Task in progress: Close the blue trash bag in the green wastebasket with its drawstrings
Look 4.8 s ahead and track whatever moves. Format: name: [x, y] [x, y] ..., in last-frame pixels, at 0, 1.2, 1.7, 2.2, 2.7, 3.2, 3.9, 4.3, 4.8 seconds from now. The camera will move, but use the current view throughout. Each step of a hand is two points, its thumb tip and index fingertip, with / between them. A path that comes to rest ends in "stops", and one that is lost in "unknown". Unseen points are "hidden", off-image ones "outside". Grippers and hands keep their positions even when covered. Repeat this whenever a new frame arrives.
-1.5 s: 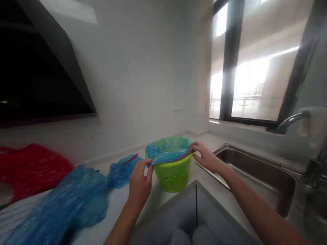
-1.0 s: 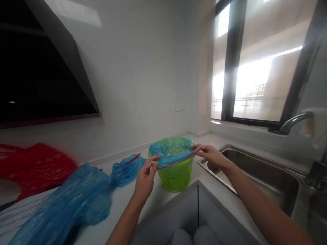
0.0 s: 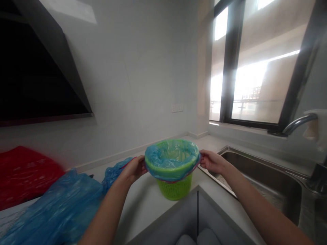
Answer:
blue trash bag with red drawstrings: [172, 159] [168, 147] [168, 148] [170, 149] [168, 147] [168, 150] stops
right hand: [197, 153]/[201, 156] [190, 133]/[191, 132] [189, 144]/[191, 149] [191, 143]/[198, 146] [189, 140]/[189, 142] [184, 143]/[184, 146] [195, 138]/[194, 139] [186, 144]/[187, 144] [189, 141]/[190, 143]

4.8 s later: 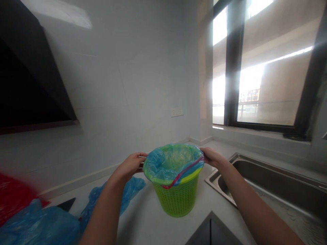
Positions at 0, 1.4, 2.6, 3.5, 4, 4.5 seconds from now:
blue trash bag with red drawstrings: [173, 163] [167, 164] [166, 158] [171, 150] [172, 150] [169, 154]
left hand: [150, 159]/[150, 159] [148, 148]/[145, 151] [139, 161]/[140, 149] [132, 150]/[131, 150] [133, 152]/[132, 147] [133, 148]/[132, 151]
right hand: [195, 151]/[198, 153] [187, 153]/[186, 138] [188, 141]/[190, 143] [204, 134]/[207, 132] [207, 143]/[206, 130] [203, 134]/[207, 136]

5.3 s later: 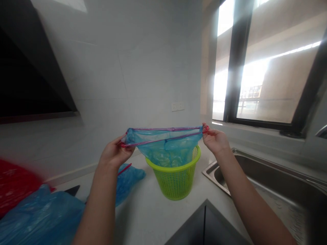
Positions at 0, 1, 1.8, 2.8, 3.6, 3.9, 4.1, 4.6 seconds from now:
blue trash bag with red drawstrings: [169, 145] [171, 146] [173, 144] [176, 153] [177, 153] [176, 149] [177, 151] [175, 152]
left hand: [128, 138]/[123, 137] [130, 140]/[120, 144] [133, 133]/[130, 129] [168, 141]/[170, 152] [177, 145]/[172, 149] [184, 152]/[177, 156] [184, 154]/[183, 150] [168, 145]/[172, 143]
right hand: [207, 132]/[207, 123] [214, 128]/[216, 126] [210, 123]/[214, 117] [181, 142]/[184, 148] [180, 136]/[176, 144] [179, 137]/[181, 145] [178, 137]/[178, 145] [183, 150]/[178, 156]

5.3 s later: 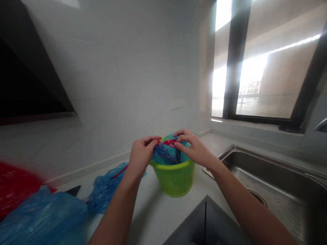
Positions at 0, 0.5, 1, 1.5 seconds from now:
left hand: [160, 141]/[162, 139] [138, 138]/[135, 136] [152, 135]/[147, 135] [172, 142]/[168, 138]
right hand: [175, 144]/[177, 148] [193, 138]/[197, 144] [192, 130]/[183, 126] [175, 149]/[174, 147]

